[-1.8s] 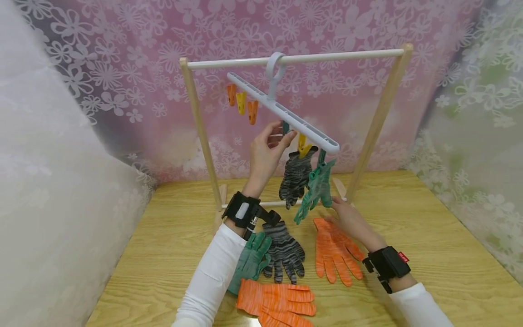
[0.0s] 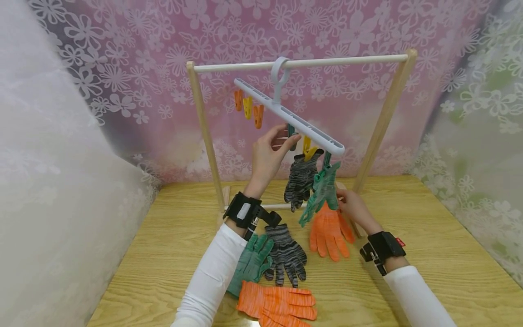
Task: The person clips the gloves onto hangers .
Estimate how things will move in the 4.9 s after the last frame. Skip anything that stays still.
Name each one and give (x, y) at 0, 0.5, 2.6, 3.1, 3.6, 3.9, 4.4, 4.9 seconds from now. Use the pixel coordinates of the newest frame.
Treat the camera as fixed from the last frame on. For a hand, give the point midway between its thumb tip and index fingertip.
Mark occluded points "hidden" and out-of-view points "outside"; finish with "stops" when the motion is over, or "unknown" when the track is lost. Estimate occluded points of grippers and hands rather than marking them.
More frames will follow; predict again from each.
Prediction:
orange knit glove: (330, 229) (325, 222) hidden hidden (281, 172) (281, 172) stops
right hand: (335, 197) (333, 186) unknown

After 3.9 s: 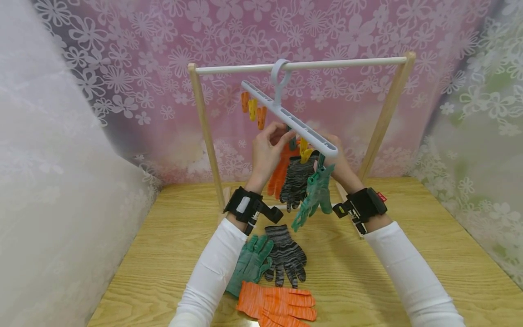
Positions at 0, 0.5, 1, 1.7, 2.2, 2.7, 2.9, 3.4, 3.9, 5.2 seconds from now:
orange knit glove: (279, 170) (281, 171) (282, 172) (288, 165) (301, 165) (306, 167) (303, 169) (290, 159) stops
left hand: (297, 133) (298, 133) (298, 134) (294, 142) (306, 143) (308, 146) (306, 151) (289, 158) (261, 170) (260, 196)

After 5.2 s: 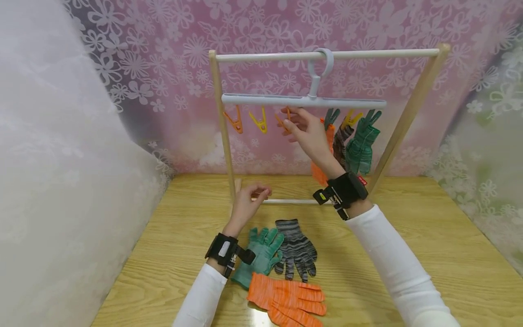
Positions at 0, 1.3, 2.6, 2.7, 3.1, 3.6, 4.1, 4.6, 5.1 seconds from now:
gray and black striped glove: (296, 249) (296, 249) (298, 243) (298, 242) (296, 231) (294, 223) (290, 217) (283, 211) (283, 210)
left hand: (274, 190) (285, 216) (290, 218) (291, 216) (292, 208) (292, 199) (291, 193) (286, 188) (285, 186)
right hand: (286, 116) (300, 122) (303, 125) (304, 125) (309, 126) stops

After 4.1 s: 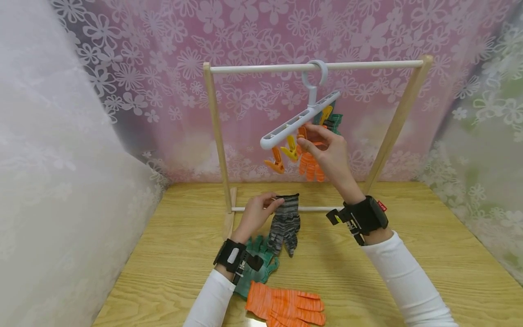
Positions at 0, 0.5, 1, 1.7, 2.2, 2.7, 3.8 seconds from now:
gray and black striped glove: (285, 223) (278, 218) (278, 216) (280, 211) (284, 203) (291, 192) (297, 178)
left hand: (286, 200) (281, 195) (280, 193) (282, 190) (287, 184) (291, 174) (290, 156)

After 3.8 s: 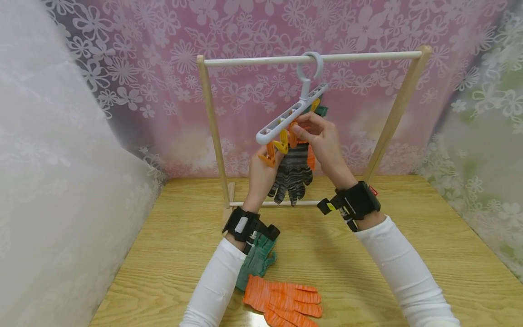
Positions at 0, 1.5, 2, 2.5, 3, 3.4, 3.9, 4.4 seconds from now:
gray and black striped glove: (292, 173) (304, 169) (297, 175) stops
left hand: (286, 151) (294, 157) (296, 167) (298, 172) (292, 179) (276, 185) (264, 205) (264, 271)
right hand: (295, 125) (311, 125) (303, 135) (280, 137) (284, 136) (289, 136) (291, 135) (295, 136)

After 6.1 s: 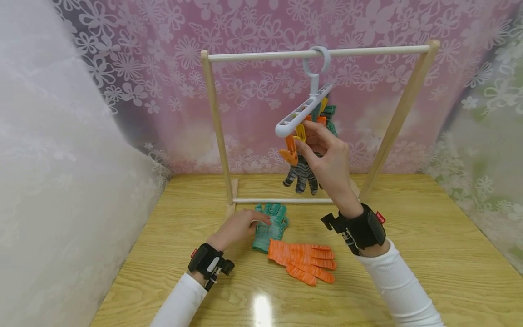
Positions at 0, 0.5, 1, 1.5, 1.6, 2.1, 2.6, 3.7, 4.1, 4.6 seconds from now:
green work glove: (269, 227) (270, 226) (270, 226) (268, 223) (267, 222) (265, 216) (264, 215) (271, 211) (272, 205) (276, 200)
left hand: (269, 226) (265, 240) (266, 242) (260, 229) (261, 226) (262, 216) (263, 206) (274, 195) (276, 190) (279, 185)

